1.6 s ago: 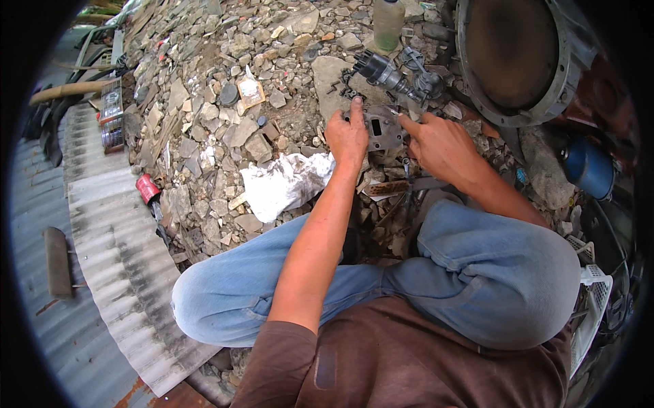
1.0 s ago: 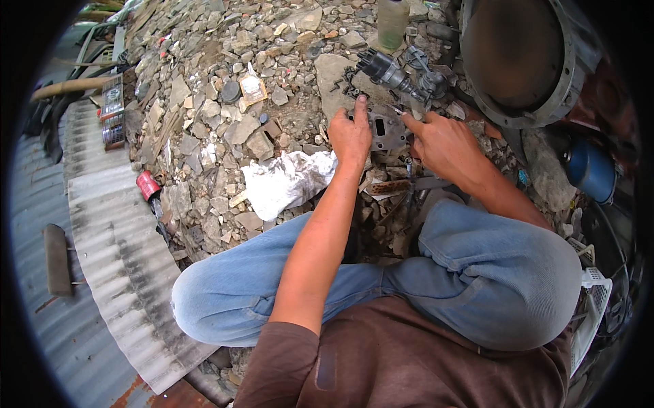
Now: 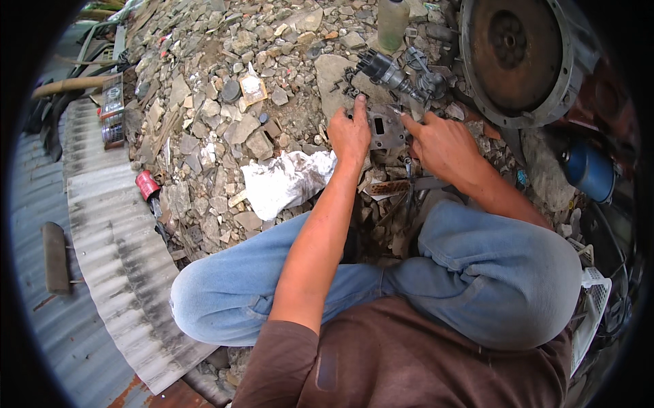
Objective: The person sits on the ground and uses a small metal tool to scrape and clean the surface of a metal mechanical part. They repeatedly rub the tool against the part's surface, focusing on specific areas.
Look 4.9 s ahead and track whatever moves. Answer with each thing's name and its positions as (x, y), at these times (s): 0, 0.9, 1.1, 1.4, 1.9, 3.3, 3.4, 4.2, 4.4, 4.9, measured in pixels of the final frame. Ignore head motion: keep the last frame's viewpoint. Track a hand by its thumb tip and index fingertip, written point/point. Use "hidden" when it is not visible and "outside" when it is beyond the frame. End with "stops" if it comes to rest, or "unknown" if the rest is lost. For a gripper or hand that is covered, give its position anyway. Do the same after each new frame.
left hand: (362, 96)/(351, 120) (361, 96)/(348, 114) (361, 97)/(344, 115) (358, 96)/(341, 115) (354, 96)/(335, 115) (356, 96)/(339, 113) stops

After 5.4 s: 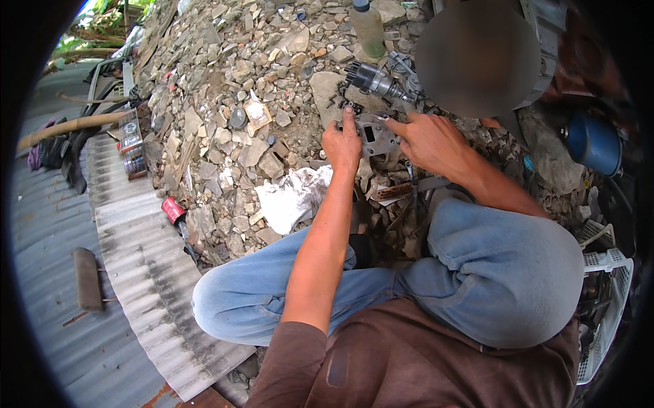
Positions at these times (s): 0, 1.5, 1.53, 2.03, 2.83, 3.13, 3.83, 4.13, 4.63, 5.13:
left hand: (352, 107)/(345, 125) (354, 106)/(345, 125) (354, 106)/(344, 125) (353, 106)/(343, 125) (353, 106)/(346, 127) (352, 107)/(343, 124) (341, 121)/(348, 132) (356, 113)/(350, 132) stops

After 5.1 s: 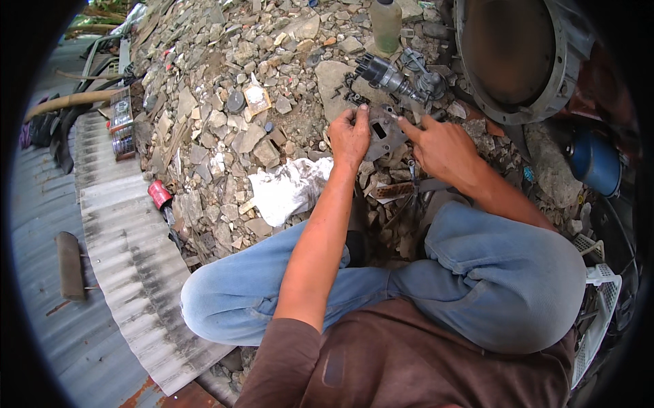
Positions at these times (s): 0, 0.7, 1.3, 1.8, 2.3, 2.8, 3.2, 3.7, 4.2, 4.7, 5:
right hand: (418, 146)/(401, 119) (412, 135)/(394, 107) (416, 140)/(400, 113) (417, 143)/(400, 116) (418, 145)/(402, 117) (416, 144)/(400, 115) (415, 140)/(398, 112) (416, 142)/(399, 112) (414, 144)/(400, 116) (412, 144)/(394, 116) (412, 139)/(399, 114)

